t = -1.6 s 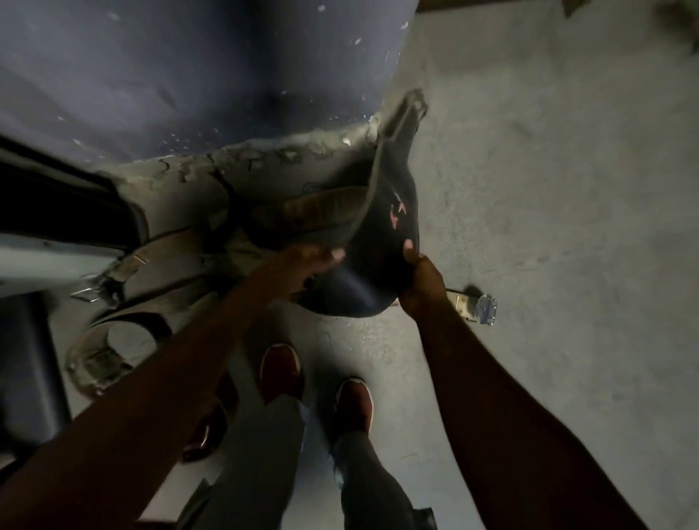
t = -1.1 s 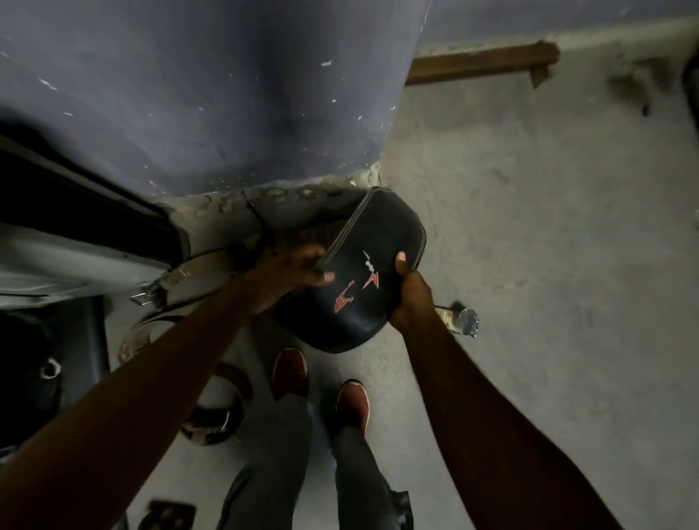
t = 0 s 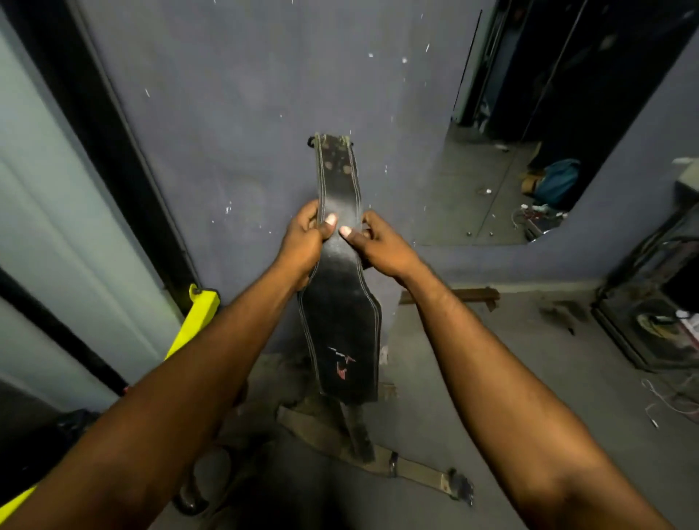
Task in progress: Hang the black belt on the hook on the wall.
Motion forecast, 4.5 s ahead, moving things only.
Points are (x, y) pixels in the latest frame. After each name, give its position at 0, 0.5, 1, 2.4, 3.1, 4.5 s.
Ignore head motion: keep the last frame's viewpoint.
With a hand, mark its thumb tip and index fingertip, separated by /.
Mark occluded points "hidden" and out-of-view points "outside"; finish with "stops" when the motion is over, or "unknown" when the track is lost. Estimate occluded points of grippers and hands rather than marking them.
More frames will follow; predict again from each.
wide black belt with red logo: (342, 344) (307, 318) (310, 251) (317, 228) (331, 250) (322, 251)
left hand: (335, 221)/(337, 209) (288, 58)/(295, 41) outside outside (333, 134)/(329, 87) (287, 76)/(300, 68)
right hand: (341, 228)/(345, 226) (329, 93)/(321, 117) (319, 160)/(314, 140) (345, 207)/(336, 197) outside outside

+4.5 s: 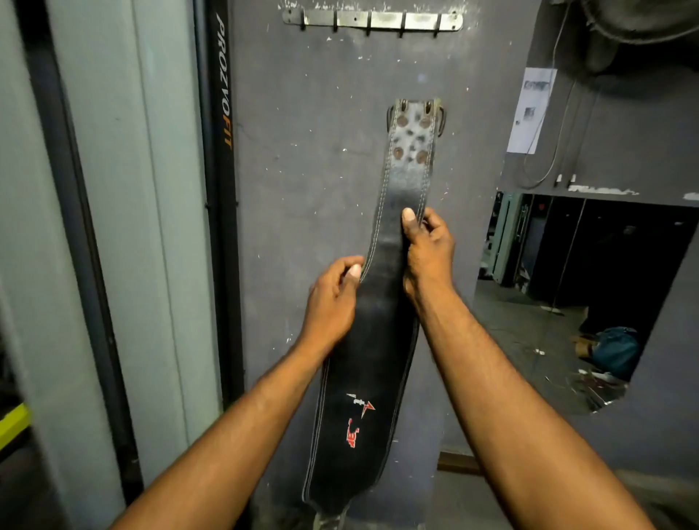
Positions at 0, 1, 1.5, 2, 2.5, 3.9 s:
wide black belt with red logo: (364, 377) (371, 366) (377, 285) (402, 221) (425, 225) (413, 228)
left hand: (357, 269)/(364, 264) (370, 190)/(371, 191) (393, 137)/(394, 119) (426, 39)/(424, 18) (429, 82)/(431, 61) (404, 210)/(387, 183)
right hand: (401, 217)/(399, 212) (383, 209)/(398, 181) (402, 152)/(430, 119) (434, 62)/(455, 25) (436, 97)/(443, 78) (422, 211)/(431, 214)

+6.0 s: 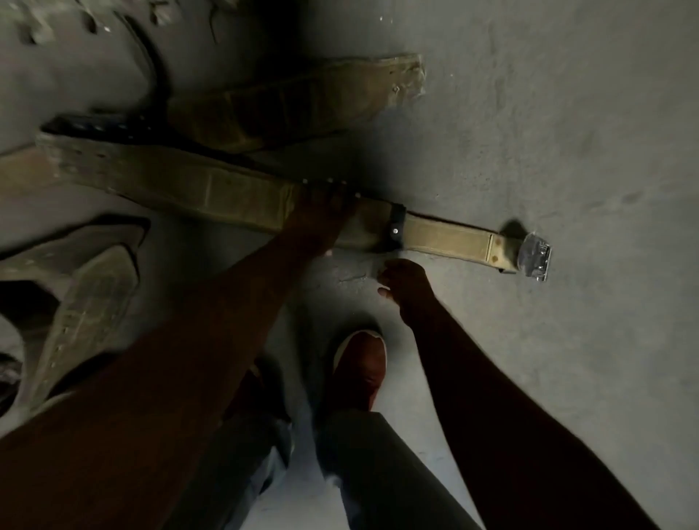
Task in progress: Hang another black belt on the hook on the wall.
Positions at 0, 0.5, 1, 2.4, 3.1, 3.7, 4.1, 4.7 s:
black USI belt with silver rivets: (235, 195) (198, 224) (287, 217) hidden hidden hidden hidden hidden
left hand: (329, 257)/(352, 194) (343, 252)/(347, 243) (403, 215)/(394, 186) unknown
right hand: (386, 282)/(386, 273) (387, 256)/(386, 249) (420, 233)/(410, 228) unknown

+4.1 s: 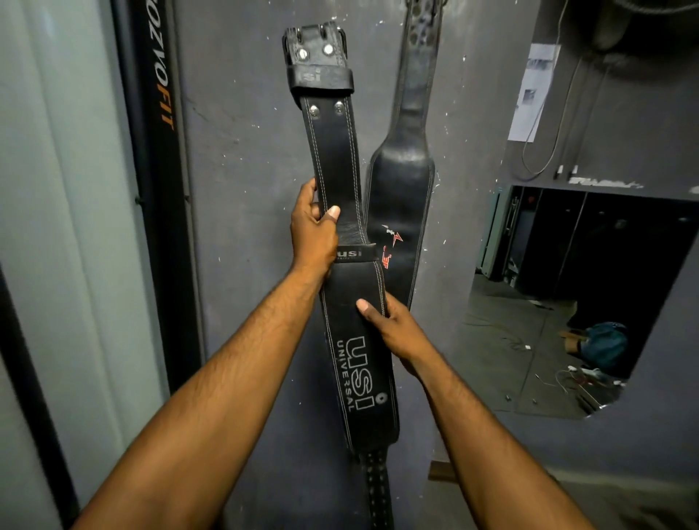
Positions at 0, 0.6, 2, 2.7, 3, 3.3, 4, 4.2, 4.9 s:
black USI belt with silver rivets: (358, 333) (361, 322) (341, 340) (349, 338) (341, 361) (343, 389) (321, 420) (324, 403) (351, 246)
left hand: (336, 212)/(321, 179) (346, 201)/(340, 167) (354, 297)/(349, 263) (345, 311)/(346, 332) (362, 187)/(361, 197) (361, 200)/(357, 184) (324, 185)/(325, 201) (323, 191)/(320, 186) (366, 57)/(355, 61)
right hand: (358, 301)/(357, 294) (360, 323)/(368, 304) (389, 186)/(394, 179) (398, 198)/(407, 190) (368, 225)/(369, 214) (385, 197)/(385, 200) (349, 204)/(357, 194) (338, 203)/(349, 188) (386, 73)/(393, 67)

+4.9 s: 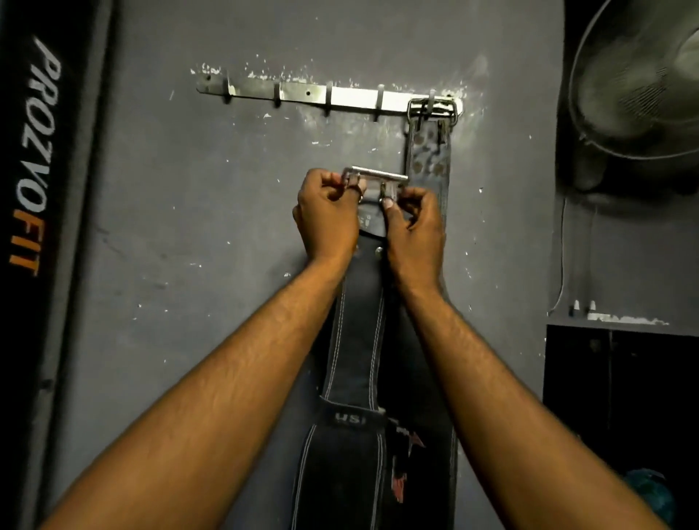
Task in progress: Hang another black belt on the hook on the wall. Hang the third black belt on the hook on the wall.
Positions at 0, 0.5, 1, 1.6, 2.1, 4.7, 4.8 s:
black USI belt with silver rivets: (341, 492) (356, 397) (355, 412) (340, 402) (351, 400) hidden hidden
left hand: (361, 181)/(345, 186) (368, 93)/(358, 96) (365, 162)/(352, 161) (359, 273)/(351, 279) (350, 324)/(347, 300) unknown
right hand: (390, 201)/(400, 195) (391, 108)/(395, 102) (376, 192)/(380, 173) (362, 288)/(362, 298) (367, 311)/(373, 312) unknown

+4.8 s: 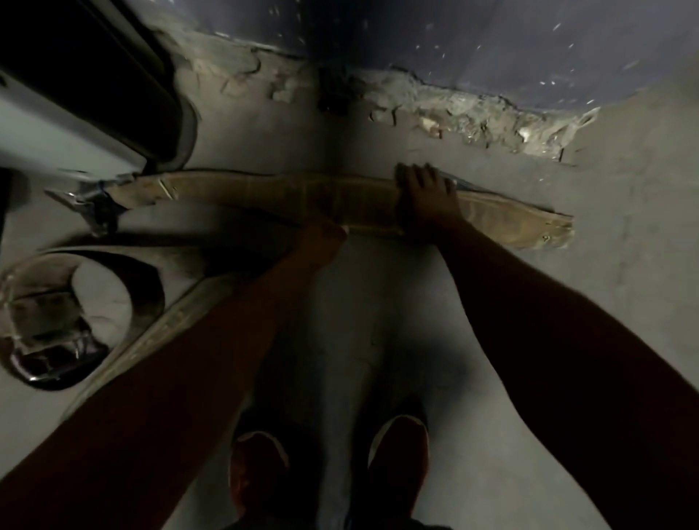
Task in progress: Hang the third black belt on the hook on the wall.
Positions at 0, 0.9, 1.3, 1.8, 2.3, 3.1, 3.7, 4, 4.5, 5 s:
narrow black USI belt: (344, 202) (405, 86) hidden hidden hidden hidden hidden hidden hidden hidden
left hand: (341, 228)/(334, 234) (428, 160)/(436, 143) unknown
right hand: (397, 212)/(405, 167) (493, 119)/(493, 72) unknown

